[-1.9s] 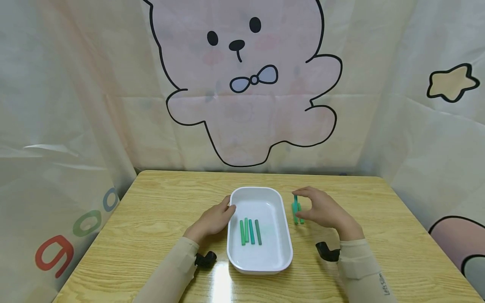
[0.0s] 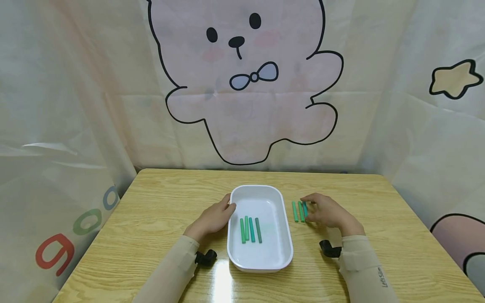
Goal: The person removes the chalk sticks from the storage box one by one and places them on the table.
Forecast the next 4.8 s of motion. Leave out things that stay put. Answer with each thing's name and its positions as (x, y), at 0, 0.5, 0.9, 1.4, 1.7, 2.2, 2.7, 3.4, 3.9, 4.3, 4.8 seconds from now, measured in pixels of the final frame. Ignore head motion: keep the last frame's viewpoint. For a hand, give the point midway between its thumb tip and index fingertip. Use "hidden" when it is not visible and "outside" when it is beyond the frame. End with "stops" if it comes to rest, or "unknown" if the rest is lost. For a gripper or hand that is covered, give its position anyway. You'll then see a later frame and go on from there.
right hand: (307, 211) (308, 212) (308, 212) (307, 211) (304, 207) (299, 204) (294, 201) (278, 209) (267, 218) (263, 224) (260, 230)

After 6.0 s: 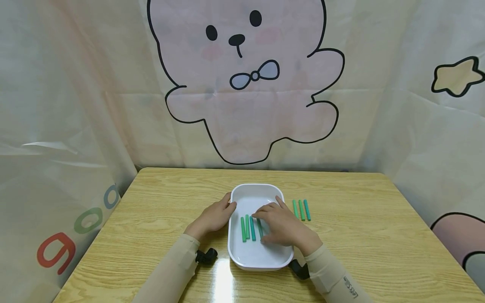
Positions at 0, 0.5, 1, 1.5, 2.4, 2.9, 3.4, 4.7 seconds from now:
dark green chalk stick: (261, 230) (261, 226) (262, 224) (265, 222) (269, 216) (273, 213) (279, 208) (297, 201)
right hand: (260, 231) (261, 229) (262, 225) (265, 222) (270, 217) (274, 214) (279, 209) (298, 199)

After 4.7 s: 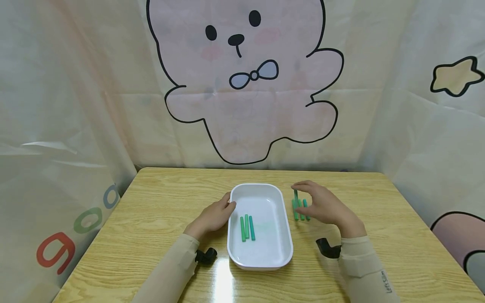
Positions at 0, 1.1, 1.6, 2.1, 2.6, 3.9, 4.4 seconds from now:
dark green chalk stick: (296, 200) (308, 203) (311, 207) stops
right hand: (297, 199) (310, 201) (312, 206) (312, 210) (313, 210) (296, 201) (285, 202)

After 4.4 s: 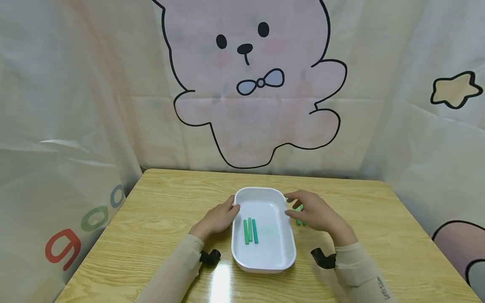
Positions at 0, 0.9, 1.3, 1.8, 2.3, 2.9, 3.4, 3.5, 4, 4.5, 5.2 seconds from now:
right hand: (289, 206) (272, 213) (266, 217) (261, 220) (257, 227) (255, 228) (258, 230) (258, 231) (258, 231) (258, 231) (261, 225)

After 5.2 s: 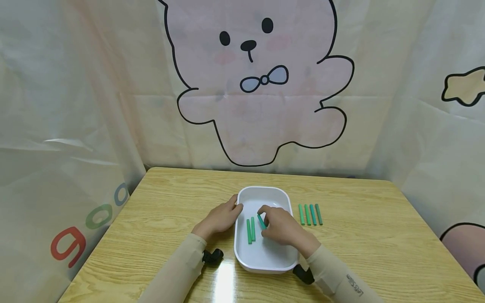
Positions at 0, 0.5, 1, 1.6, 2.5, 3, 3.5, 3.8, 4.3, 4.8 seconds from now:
teal chalk stick: (262, 224) (265, 222) (269, 219) (276, 215) (292, 212) (299, 218) (302, 225) (304, 230) (305, 235) (305, 237)
right hand: (264, 225) (266, 223) (270, 218) (278, 211) (294, 210) (302, 216) (305, 223) (307, 227) (309, 232) (309, 234)

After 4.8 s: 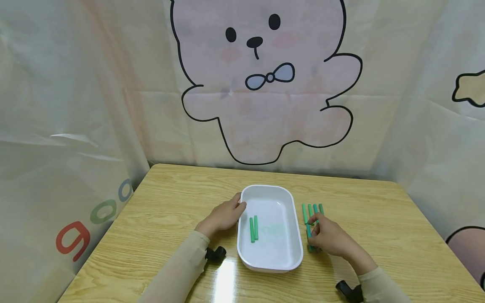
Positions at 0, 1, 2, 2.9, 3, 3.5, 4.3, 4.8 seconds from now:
right hand: (313, 234) (311, 237) (311, 228) (300, 215) (298, 215) (281, 216) (261, 226) (258, 228)

